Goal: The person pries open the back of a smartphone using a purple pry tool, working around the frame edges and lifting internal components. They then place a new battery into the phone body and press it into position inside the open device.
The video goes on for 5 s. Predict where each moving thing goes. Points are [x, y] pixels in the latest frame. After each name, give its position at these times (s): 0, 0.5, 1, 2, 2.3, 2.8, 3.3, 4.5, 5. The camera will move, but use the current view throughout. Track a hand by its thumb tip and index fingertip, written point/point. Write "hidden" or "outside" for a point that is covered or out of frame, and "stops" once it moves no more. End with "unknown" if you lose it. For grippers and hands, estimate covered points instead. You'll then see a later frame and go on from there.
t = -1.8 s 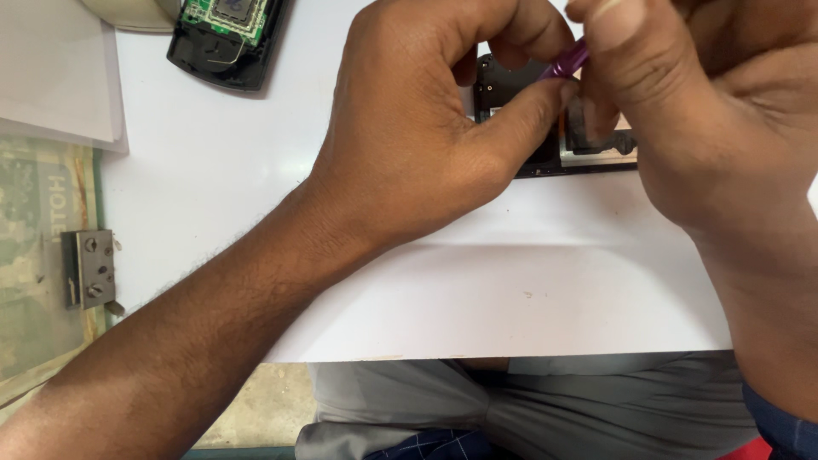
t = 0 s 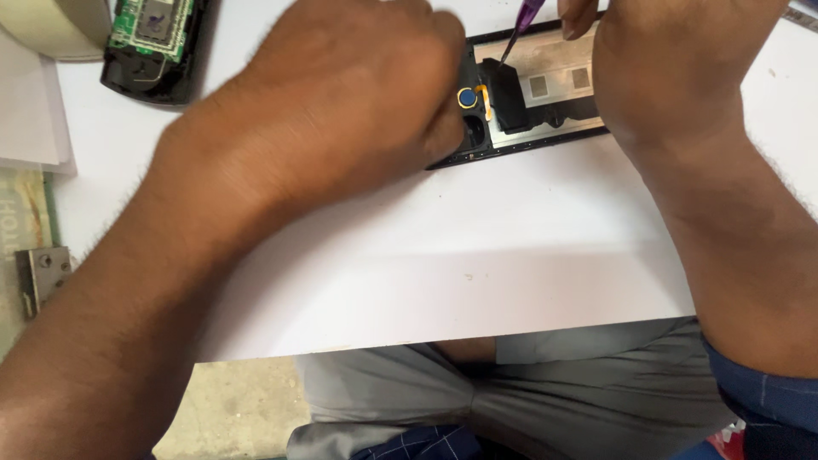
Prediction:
black smartphone body: [537, 92] [537, 92] [537, 92] [551, 102] [538, 107] [541, 111] [547, 118] [546, 103] [551, 104]
purple screwdriver: [528, 13] [548, 1] outside [523, 39] [502, 54] [488, 45] [508, 33] [511, 19] [513, 21]
black motherboard cover: [470, 107] [470, 107] [470, 107] [489, 121] stops
left hand: [422, 105]/[401, 96] outside [441, 13]/[413, 3] [423, 75]/[438, 68] [431, 73]/[445, 67] [474, 93]/[456, 48] [507, 91]/[486, 57] [498, 66]/[488, 43] [502, 77]/[471, 68]
right hand: outside/[585, 14] outside outside [558, 20]/[563, 35] [528, 21]/[542, 27] [496, 19]/[487, 38] [541, 10]/[521, 52] [536, 10]/[502, 43] outside/[528, 48]

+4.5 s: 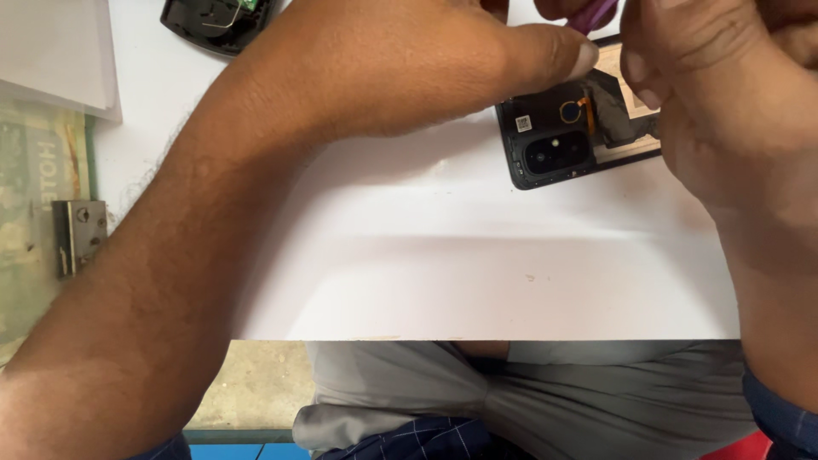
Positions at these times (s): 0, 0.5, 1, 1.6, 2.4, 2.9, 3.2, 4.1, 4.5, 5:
purple screwdriver: [593, 13] [586, 16] [579, 24] [578, 16] [576, 16] stops
left hand: [569, 61]/[558, 36] [565, 74]/[529, 61] [602, 74]/[547, 48] [594, 60]/[574, 20] [580, 67]/[545, 37] [585, 58]/[550, 32] [537, 72]/[500, 65] [471, 92]/[506, 52] [478, 89]/[516, 47] [528, 51]/[496, 69]
right hand: [632, 6]/[572, 38] outside/[592, 46] [625, 24]/[580, 62] [639, 43]/[573, 58] [635, 22]/[588, 61] [628, 37]/[565, 60] outside/[582, 47] outside/[608, 58] outside/[606, 61] outside/[593, 37]

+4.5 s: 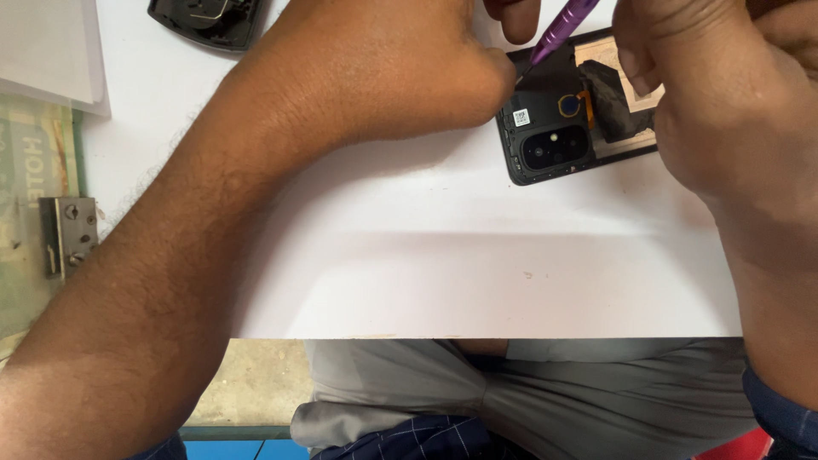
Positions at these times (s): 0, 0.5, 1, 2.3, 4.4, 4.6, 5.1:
purple screwdriver: [570, 17] [575, 13] [572, 17] hidden [680, 47] [669, 8] hidden
left hand: [477, 83]/[516, 40] [528, 44]/[496, 63] [515, 66]/[531, 26] [530, 92]/[534, 59] outside outside outside
right hand: outside/[608, 55] outside/[595, 30] outside/[573, 34] outside/[680, 9] [671, 59]/[683, 42] [653, 31]/[661, 28] outside

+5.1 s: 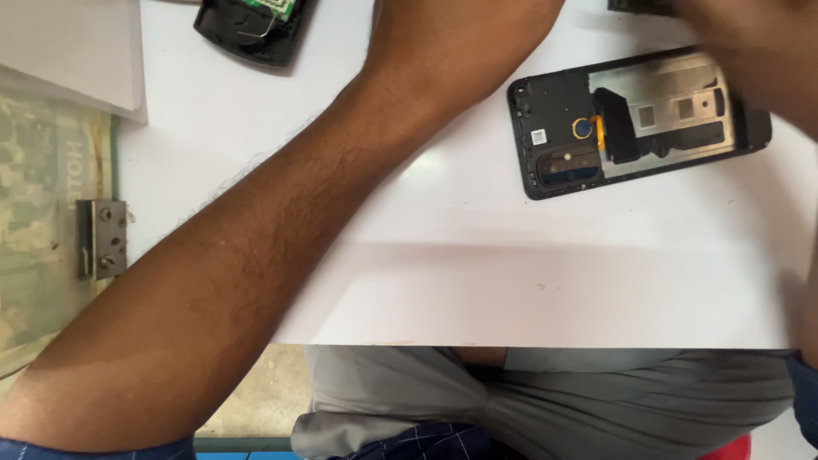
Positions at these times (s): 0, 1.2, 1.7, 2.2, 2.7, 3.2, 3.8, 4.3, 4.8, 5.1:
black smartphone body: [639, 120] [586, 180] [575, 154] [691, 128] [709, 205] [638, 249] [704, 212] [725, 146] [782, 65] [787, 46]
purple screwdriver: hidden [769, 33] [660, 99] [705, 82] [804, 44] stops
black motherboard cover: [556, 133] [506, 181] [466, 147] [522, 114] [550, 101] [542, 108] [507, 100] [490, 143] [463, 175] [504, 53]
left hand: outside/[528, 9] [515, 236]/[511, 139] [501, 102]/[518, 77] [531, 85]/[549, 47] [563, 125]/[578, 29] [553, 142]/[563, 52] [525, 107]/[544, 42] [522, 33]/[523, 28] [502, 110]/[496, 60] [444, 12]/outside
right hand: outside/[655, 28] [719, 40]/[740, 19] [683, 144]/[672, 100] [609, 223]/outside [554, 248]/[675, 70] [552, 217]/[621, 135] [558, 240]/[691, 77] [595, 213]/[721, 15] [670, 142]/outside [690, 130]/outside

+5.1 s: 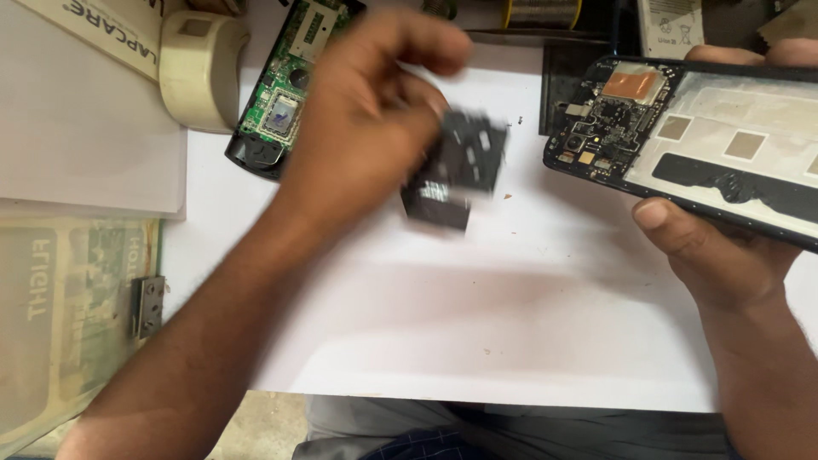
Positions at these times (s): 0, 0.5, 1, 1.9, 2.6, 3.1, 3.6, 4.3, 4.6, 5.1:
black smartphone body: [713, 143] [692, 160] [646, 196] [574, 240] [567, 242] [566, 238] [564, 251] stops
black motherboard cover: [458, 166] [408, 254] [412, 278] stops
silver and yellow phone battery: [670, 23] [670, 23] [670, 23] [661, 51] [696, 44] [721, 40] [603, 122] [585, 196] [576, 201] [609, 161]
left hand: [423, 115]/[458, 51] [436, 192]/[464, 185] [503, 231]/[509, 121] [484, 299]/[476, 199] [470, 295]/[467, 206] [475, 288]/[467, 199] [542, 173]/[539, 141] [542, 171]/[532, 168] [531, 155]/[533, 164] [539, 190]/[509, 130]
right hand: [638, 207]/[761, 94] [609, 221]/[715, 90] [567, 255]/[622, 111] [698, 96]/[708, 80] [637, 45]/[666, 53] [713, 74]/[748, 60] [596, 199]/[699, 133] [638, 205]/[644, 186] [632, 215]/[638, 196] [668, 201]/[683, 185]

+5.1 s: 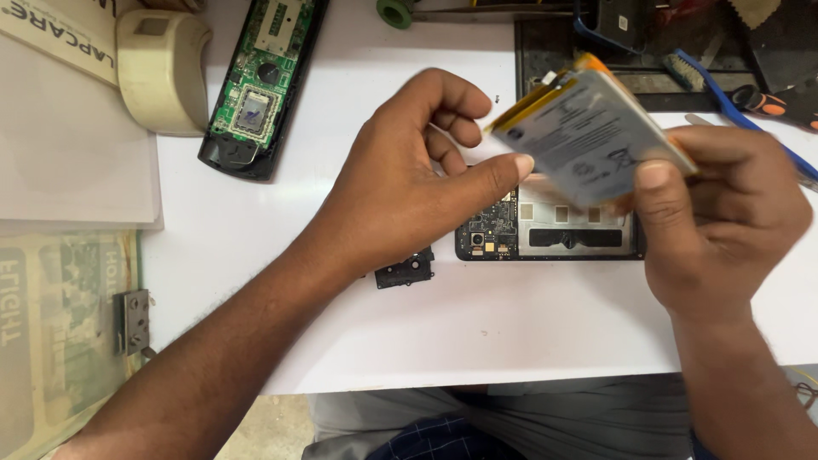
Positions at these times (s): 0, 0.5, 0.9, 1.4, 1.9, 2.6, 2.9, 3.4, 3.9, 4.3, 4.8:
silver and yellow phone battery: [588, 134] [545, 154] [561, 170] [601, 115] [588, 153] [583, 143] [609, 188] [605, 215] [598, 219] [590, 220] [573, 218]
left hand: [522, 168]/[487, 111] [485, 121]/[480, 91] [502, 151]/[506, 105] [470, 125]/[483, 55] [514, 176]/[508, 165] [525, 161]/[512, 160] [491, 163]/[487, 121] [479, 203]/[490, 170] [492, 192]/[489, 177] stops
right hand: [649, 168]/[661, 151] [583, 200]/[606, 186] [582, 243]/[599, 123] [588, 193]/[640, 80] [673, 151]/[567, 158] [580, 211]/[627, 98] [623, 245]/[662, 122] [634, 264]/[651, 159] [625, 269]/[639, 169] [623, 278]/[624, 192] [593, 243]/[578, 199]

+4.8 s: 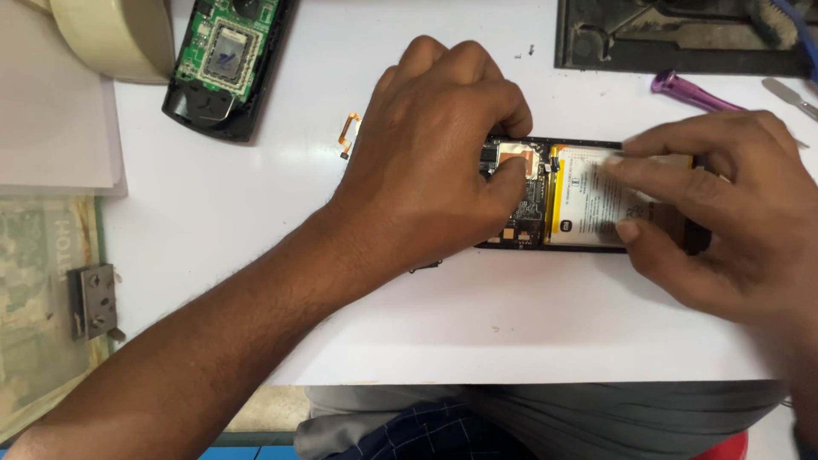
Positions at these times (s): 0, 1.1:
left hand: [510, 164]/[507, 142] [527, 148]/[510, 137]
right hand: [620, 227]/[609, 177] [642, 160]/[577, 147]

